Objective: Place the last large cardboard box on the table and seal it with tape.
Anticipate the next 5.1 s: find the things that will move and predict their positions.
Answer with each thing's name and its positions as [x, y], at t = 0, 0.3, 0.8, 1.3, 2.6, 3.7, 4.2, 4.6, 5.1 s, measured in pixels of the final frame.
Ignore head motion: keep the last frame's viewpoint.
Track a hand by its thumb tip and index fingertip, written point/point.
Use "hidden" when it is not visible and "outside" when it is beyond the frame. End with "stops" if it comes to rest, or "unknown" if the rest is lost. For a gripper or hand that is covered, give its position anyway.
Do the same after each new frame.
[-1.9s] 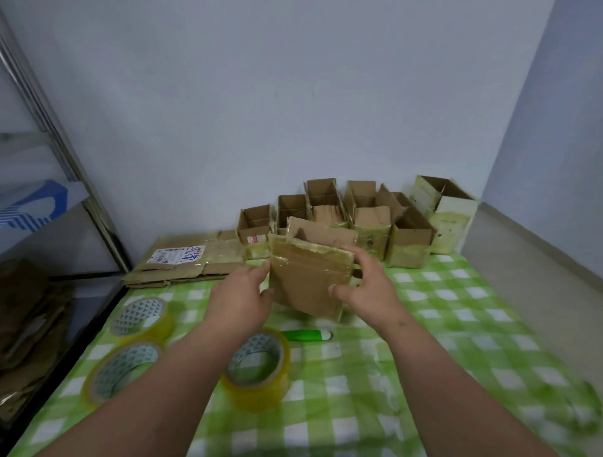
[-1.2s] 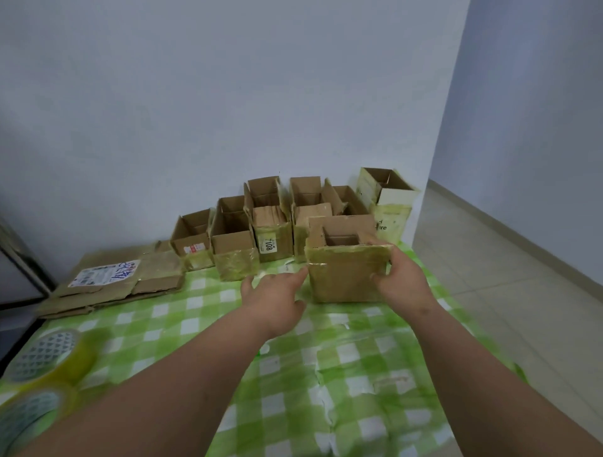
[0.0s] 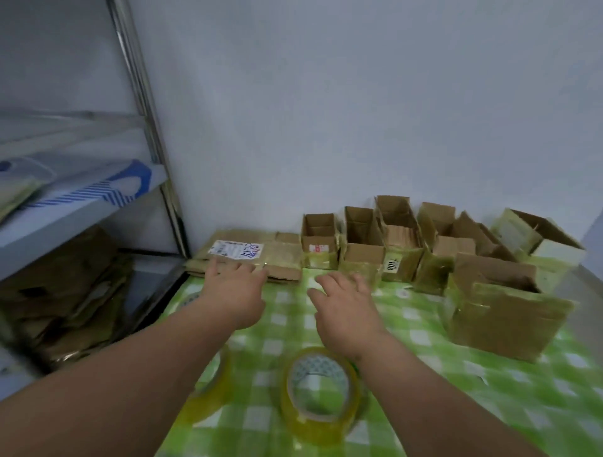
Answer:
large cardboard box with shipping label: [247, 254] [247, 254] [244, 248] [236, 224] [324, 280] [323, 282] [324, 292] [324, 298] [324, 301]
left hand: [264, 293]/[269, 265] [229, 276]/[232, 261] [235, 266]/[234, 244] [219, 227]/[183, 174] [304, 260]/[299, 245] [287, 248]/[278, 263] [284, 262]/[275, 214] [279, 260]/[291, 240] [287, 265]/[300, 263]
right hand: [322, 307]/[309, 285] [278, 289]/[273, 272] [288, 265]/[276, 262] [289, 225]/[286, 232] [363, 257]/[377, 224] [361, 254]/[376, 237] [360, 271]/[387, 221] [361, 267]/[358, 251] [374, 265]/[357, 264]

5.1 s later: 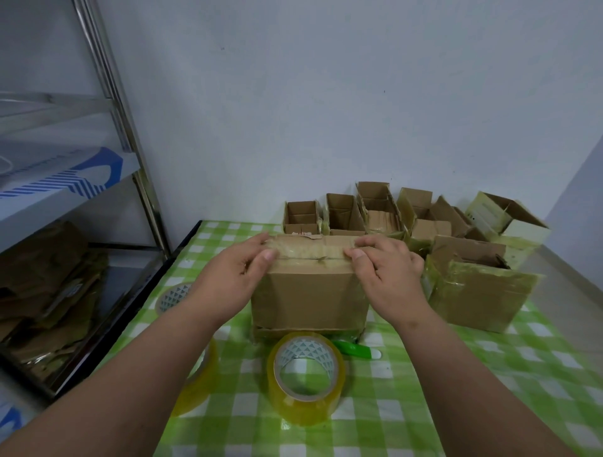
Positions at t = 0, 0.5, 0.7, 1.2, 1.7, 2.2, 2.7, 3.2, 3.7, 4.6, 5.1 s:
yellow packing tape roll: [305, 376] [305, 376] [305, 376] [305, 376] [301, 375] [304, 366] [305, 372] [311, 369] [307, 323] [349, 199] [401, 216]
left hand: [271, 251]/[284, 249] [273, 253]/[278, 247] [273, 252]/[267, 226] [264, 261]/[252, 228] [263, 339]/[264, 317] [264, 357]/[274, 323] [257, 359]/[270, 351] [269, 353]/[268, 340] [259, 274]/[260, 292] [238, 175]/[246, 179] [215, 200]/[224, 202]
right hand: [357, 248]/[341, 248] [356, 244]/[349, 251] [353, 245]/[345, 253] [367, 266]/[360, 256] [291, 387]/[298, 356] [301, 383]/[297, 366] [301, 393]/[301, 389] [308, 390]/[303, 389] [310, 326]/[326, 340] [371, 219]/[363, 181] [391, 231]/[401, 197]

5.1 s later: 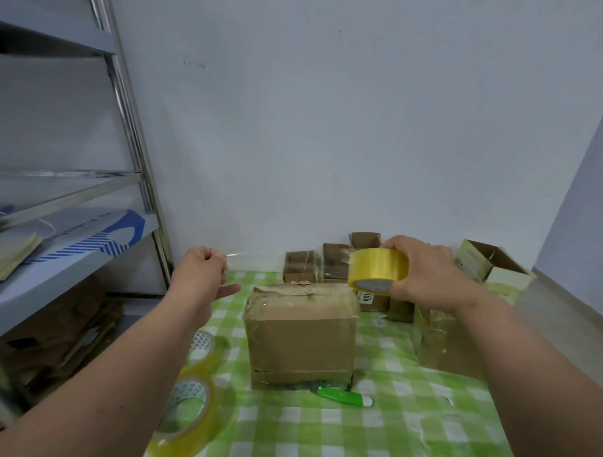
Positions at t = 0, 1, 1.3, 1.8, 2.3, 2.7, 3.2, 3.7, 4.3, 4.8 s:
large cardboard box with shipping label: [301, 335] [301, 335] [302, 335] [303, 332] [290, 334] [295, 336] [290, 338] [288, 330] [272, 328] [277, 327]
yellow packing tape roll: [378, 270] [389, 311] [387, 323] [389, 328] [369, 341] [368, 341] [366, 337] [358, 342] [317, 360] [313, 382]
left hand: [219, 259]/[226, 261] [230, 300]/[236, 295] [247, 303]/[244, 300] [268, 290]/[259, 293] [249, 291]/[244, 277] [301, 297]/[275, 274] [322, 334]/[323, 290] [331, 330]/[328, 293] [297, 310]/[299, 302] [291, 333]/[295, 310]
right hand: [366, 286]/[375, 255] [386, 303]/[376, 282] [384, 310]/[372, 289] [379, 305]/[366, 288] [355, 304]/[355, 303] [354, 308]/[358, 303] [347, 301]/[351, 297] [349, 304]/[351, 301] [321, 343]/[320, 311] [310, 363]/[312, 331]

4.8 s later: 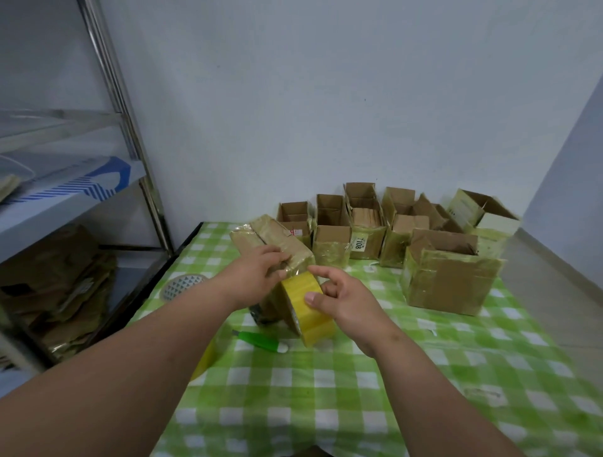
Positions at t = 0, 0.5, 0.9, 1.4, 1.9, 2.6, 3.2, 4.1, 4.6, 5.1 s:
large cardboard box with shipping label: [271, 264] [288, 267] [291, 266] [292, 264] [289, 262] [286, 259] [293, 259] stops
yellow packing tape roll: [306, 307] [324, 313] [315, 318] [313, 311] stops
green utility knife: [260, 341] [260, 341] [260, 341] [260, 341] [260, 341] [249, 309] [333, 275] [326, 270] [308, 276] [307, 274]
left hand: [285, 271]/[289, 252] [297, 262]/[313, 254] [311, 275]/[313, 254] [296, 270]/[300, 246] [278, 270]/[283, 250] [233, 271]/[245, 252] [312, 279]/[290, 258] [310, 299]/[299, 261] [312, 298]/[295, 258] [314, 297]/[295, 255]
right hand: [304, 296]/[305, 267] [315, 290]/[320, 269] [316, 316]/[321, 285] [311, 314]/[313, 298] [271, 321]/[270, 320] [262, 311]/[251, 294] [340, 277]/[328, 270] [332, 270]/[320, 260] [318, 274]/[302, 267] [320, 273]/[303, 264]

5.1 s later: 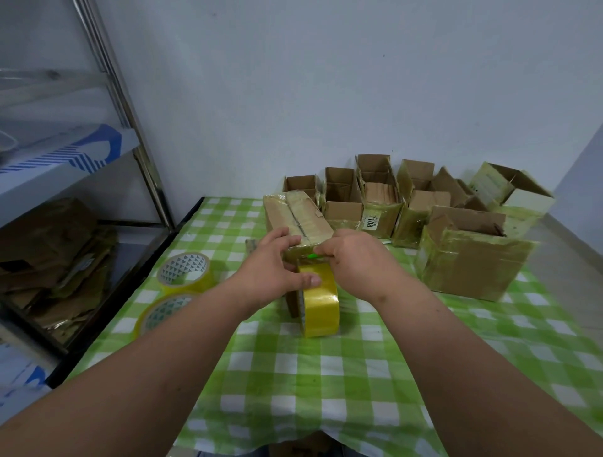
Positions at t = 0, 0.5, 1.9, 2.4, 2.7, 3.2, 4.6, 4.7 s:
large cardboard box with shipping label: [298, 236] [299, 235] [301, 235] [299, 236] [289, 251] [281, 256] stops
yellow packing tape roll: [318, 299] [321, 300] [317, 300] [319, 304] [330, 294] [333, 304] [324, 259] [346, 260]
green utility knife: [315, 255] [315, 257] hidden hidden hidden hidden [372, 290] [372, 290]
left hand: [322, 281]/[301, 234] [326, 282]/[302, 234] [319, 282]/[305, 234] [304, 253]/[303, 226] [284, 252]/[295, 228] [334, 259]/[332, 252] [234, 204]/[241, 214] [222, 197]/[229, 207]
right hand: [329, 254]/[310, 244] [330, 255]/[313, 246] [317, 265]/[317, 263] [322, 268]/[324, 270] [338, 259]/[341, 260] [333, 259]/[337, 260] [341, 246]/[335, 239] [350, 238]/[343, 232]

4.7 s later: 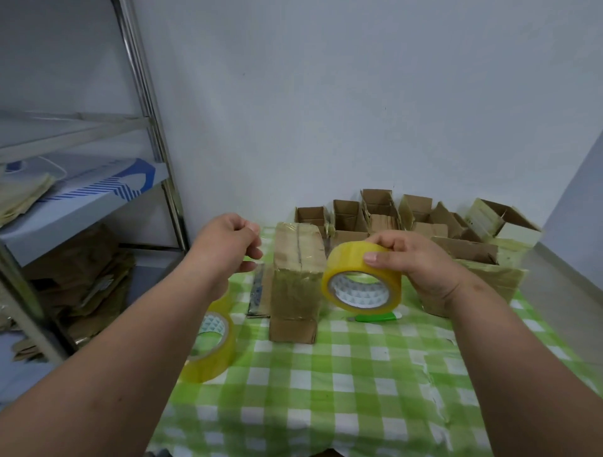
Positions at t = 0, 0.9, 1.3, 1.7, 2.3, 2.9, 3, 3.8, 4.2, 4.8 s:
yellow packing tape roll: [361, 278] [377, 279] [365, 295] [347, 298] [359, 291] [370, 285] [370, 285] hidden hidden [339, 300]
left hand: [251, 224]/[258, 233] [257, 255]/[257, 258] [254, 277]/[254, 278] [264, 276]/[261, 277] [285, 276]/[288, 258] [292, 271]/[296, 259] [289, 270]/[296, 258] [273, 272]/[267, 248] [284, 270]/[253, 255] [291, 258]/[250, 256]
right hand: [363, 260]/[355, 256] [356, 254]/[360, 261] [344, 268]/[350, 274] [324, 272]/[326, 266] [315, 291]/[312, 261] [305, 271]/[300, 265] [304, 276]/[301, 270] [313, 271]/[310, 263] [323, 281]/[309, 262] [328, 292]/[333, 265]

